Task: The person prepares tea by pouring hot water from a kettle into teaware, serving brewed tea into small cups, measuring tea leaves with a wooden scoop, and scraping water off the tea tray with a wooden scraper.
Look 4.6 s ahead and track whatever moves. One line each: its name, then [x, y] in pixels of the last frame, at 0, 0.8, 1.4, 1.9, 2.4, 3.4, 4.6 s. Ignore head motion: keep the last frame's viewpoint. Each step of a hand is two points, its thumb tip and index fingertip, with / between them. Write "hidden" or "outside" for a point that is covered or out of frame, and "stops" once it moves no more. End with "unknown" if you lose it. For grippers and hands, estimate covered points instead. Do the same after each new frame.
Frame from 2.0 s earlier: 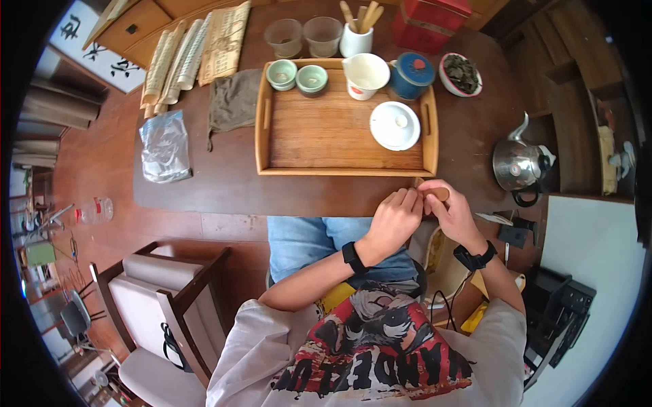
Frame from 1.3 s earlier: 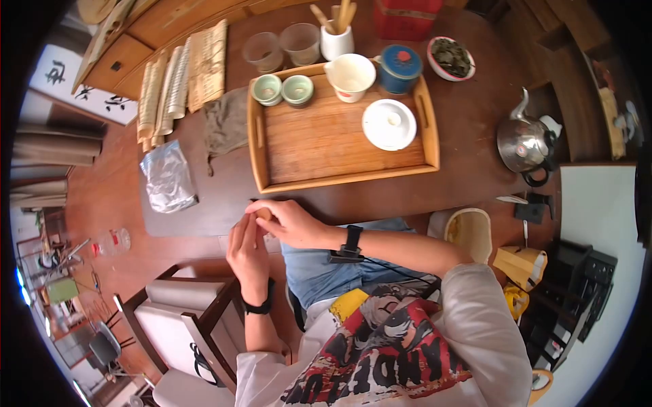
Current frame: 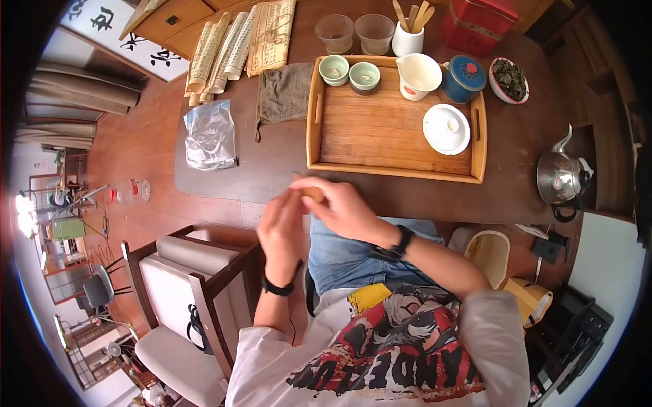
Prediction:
wooden scraper: [307, 190] [389, 201] [474, 207] [453, 181] [278, 189] [446, 195] [488, 196]
left hand: [300, 205]/[299, 191] [376, 219]/[380, 204] [460, 225]/[466, 212] [392, 211]/[398, 196] [272, 200]/[266, 186] [431, 208]/[432, 200] [468, 218]/[480, 197]
right hand: [307, 200]/[298, 186] [388, 206]/[380, 197] [477, 210]/[469, 203] [451, 183]/[444, 179] [273, 195]/[271, 191] [443, 199]/[436, 196] [487, 196]/[486, 190]

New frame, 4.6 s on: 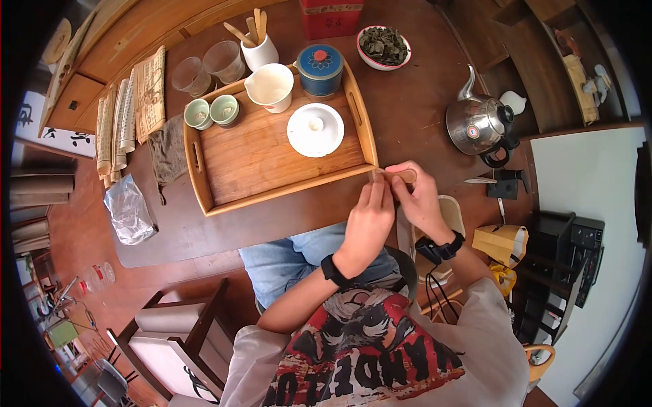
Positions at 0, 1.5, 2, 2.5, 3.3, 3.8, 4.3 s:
wooden scraper: [393, 176] [406, 185] [391, 158] [410, 148] [409, 128] [391, 131] [418, 129]
left hand: [379, 206]/[383, 181] [366, 226]/[372, 208] [344, 224]/[348, 206] [337, 225]/[341, 205] [325, 224]/[329, 202] stops
right hand: [393, 176]/[390, 171] [410, 181]/[410, 179] [389, 155]/[399, 157] [411, 145]/[411, 146] [405, 126]/[409, 128] [385, 129]/[387, 130] [417, 126]/[418, 128]

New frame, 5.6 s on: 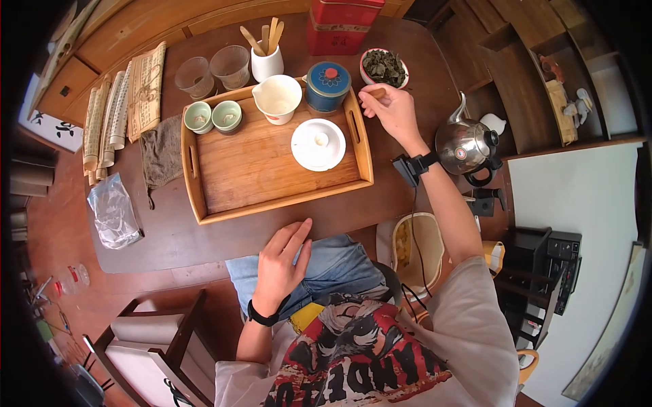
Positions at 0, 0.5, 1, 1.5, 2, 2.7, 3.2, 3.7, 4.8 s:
wooden scraper: [373, 95] [403, 149] [394, 112] [381, 108] [404, 155] [404, 161] [421, 100] [410, 178] [390, 163]
right hand: [362, 95]/[361, 95] [402, 153]/[402, 151] [396, 115]/[394, 103] [392, 121]/[387, 108] [417, 161]/[412, 149] [415, 167]/[412, 158] [427, 105]/[427, 104] [422, 180]/[419, 172] [399, 165]/[400, 164]

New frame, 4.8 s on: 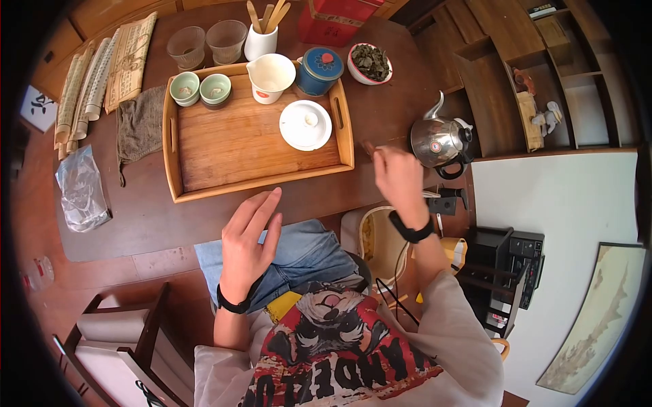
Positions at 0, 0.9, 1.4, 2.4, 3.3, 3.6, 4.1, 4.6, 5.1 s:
wooden scraper: [371, 151] [416, 247] [405, 201] [417, 173] [263, 158] [109, 131] [123, 154] [126, 133] [138, 235]
left hand: [270, 215]/[277, 191] [298, 225]/[309, 203] [290, 236]/[300, 213] [308, 225]/[322, 202] [223, 234]/[214, 213] [148, 240]/[135, 225] [142, 235]/[128, 219] [138, 238]/[123, 221] [145, 247]/[131, 229]
right hand: [379, 152]/[380, 152] [422, 253]/[412, 246] [412, 209]/[410, 199] [428, 181]/[421, 173] [275, 159]/[266, 155] [119, 142]/[121, 135] [125, 153]/[132, 153] [126, 126]/[131, 123] [154, 247]/[143, 237]

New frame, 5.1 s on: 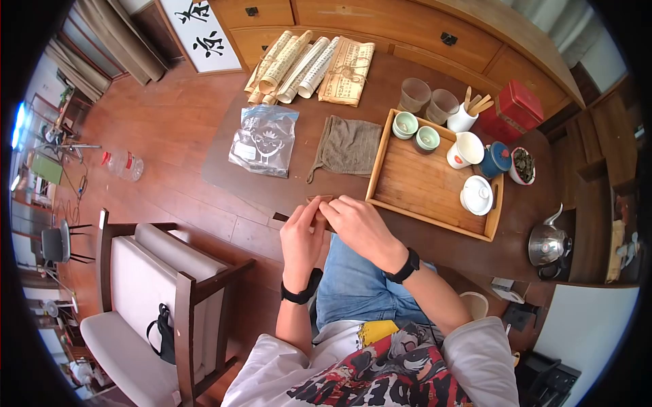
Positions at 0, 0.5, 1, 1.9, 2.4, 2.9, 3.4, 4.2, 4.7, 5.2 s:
wooden scraper: [323, 205] [309, 191] [327, 194] [434, 232] [509, 268] [520, 247] [535, 211] [510, 262] [519, 191] [503, 274]
left hand: [319, 216]/[319, 196] [312, 202]/[311, 195] [327, 204]/[329, 190] [426, 247]/[434, 231] [499, 272]/[501, 265] [512, 254]/[519, 244] [513, 245]/[519, 228] [499, 231]/[507, 216] [493, 228]/[500, 212] [497, 235]/[504, 220]
right hand: [332, 221]/[327, 208] [374, 241]/[371, 229] [358, 237]/[361, 209] [441, 252]/[444, 240] [513, 277]/[517, 267] [520, 254]/[527, 244] [535, 213]/[537, 219] [514, 271]/[517, 264] [522, 199]/[522, 194] [508, 289]/[509, 278]

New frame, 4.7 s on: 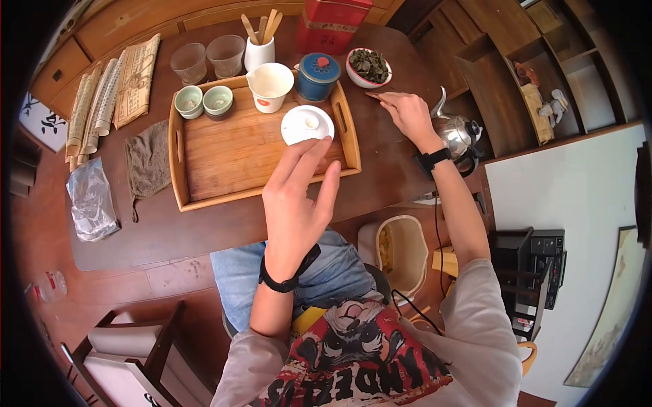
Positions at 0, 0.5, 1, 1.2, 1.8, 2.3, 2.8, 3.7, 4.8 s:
wooden scraper: [377, 97] [403, 199] [396, 183] [306, 169] [136, 197] [145, 150] [143, 255] [351, 213] [378, 179]
left hand: [332, 165]/[330, 140] [348, 169]/[348, 146] [315, 167]/[313, 141] [201, 172]/[191, 152] [101, 247]/[100, 236] [103, 249]/[99, 239] [94, 260]/[89, 248] [138, 197]/[131, 179] [211, 161]/[205, 146]
right hand: [384, 104]/[383, 98] [419, 212]/[412, 200] [403, 181]/[396, 177] [317, 167]/[308, 159] [145, 199]/[149, 195] [140, 145]/[147, 139] [161, 254]/[149, 256] [380, 212]/[355, 212] [392, 189]/[381, 176]

